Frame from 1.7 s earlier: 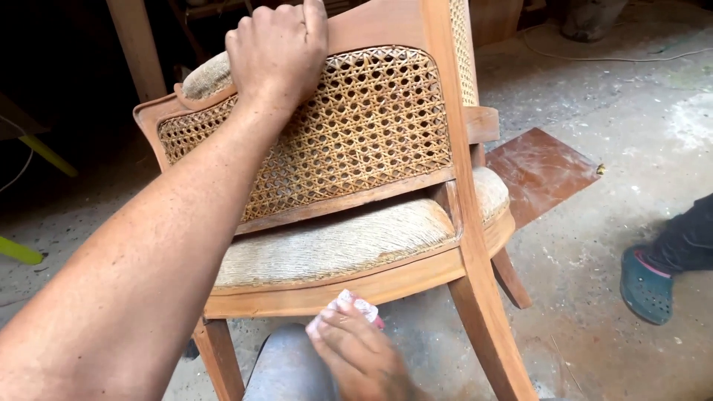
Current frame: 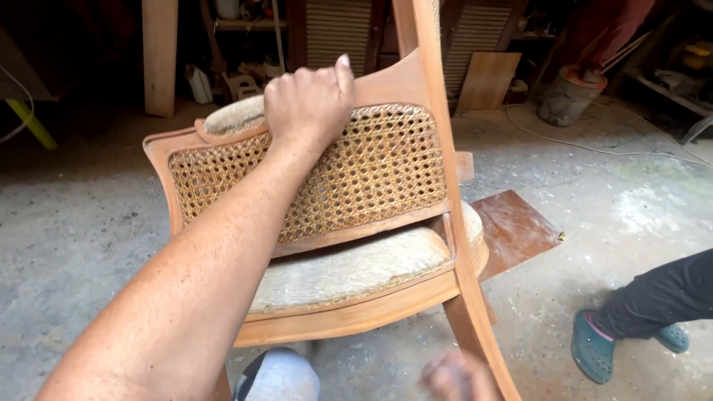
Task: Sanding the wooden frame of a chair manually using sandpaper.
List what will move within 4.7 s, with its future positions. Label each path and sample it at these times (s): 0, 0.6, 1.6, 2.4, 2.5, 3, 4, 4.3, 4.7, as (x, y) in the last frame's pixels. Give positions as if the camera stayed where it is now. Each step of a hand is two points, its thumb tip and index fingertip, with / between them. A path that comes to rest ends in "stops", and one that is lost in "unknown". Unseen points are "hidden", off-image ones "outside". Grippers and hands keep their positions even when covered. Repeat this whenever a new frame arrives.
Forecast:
piece of sandpaper: (446, 376) (435, 271) (417, 288) (428, 287) (394, 300) (368, 310) (349, 314) (422, 297) (465, 296)
left hand: (342, 58)/(328, 107) (338, 64)/(327, 92) (352, 63)/(335, 111) (349, 64)/(330, 112) (349, 63)/(332, 109) (351, 66)/(335, 104) (355, 63)/(341, 99) (357, 63)/(341, 96) (355, 63)/(339, 102)
right hand: (454, 346)/(445, 343) (429, 266)/(429, 261) (415, 289)/(406, 283) (424, 289)/(410, 289) (393, 298)/(384, 294) (378, 311)/(369, 305) (352, 305)/(350, 301) (409, 285)/(402, 284) (464, 289)/(450, 286)

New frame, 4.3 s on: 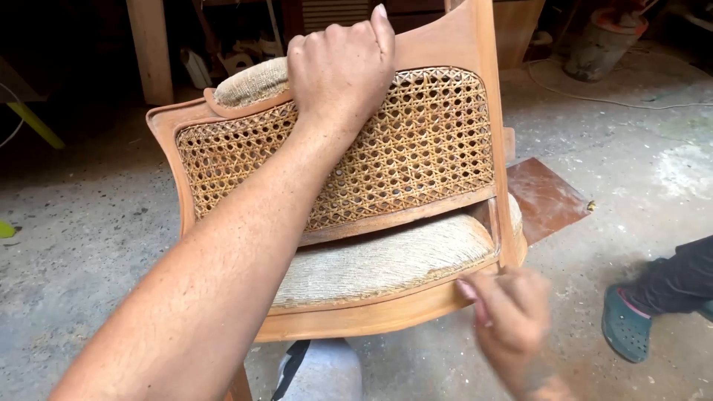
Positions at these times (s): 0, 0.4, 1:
piece of sandpaper: (477, 299) (527, 293) (473, 308)
right hand: (459, 284)/(450, 283) (525, 285)/(507, 282) (453, 302)/(452, 296)

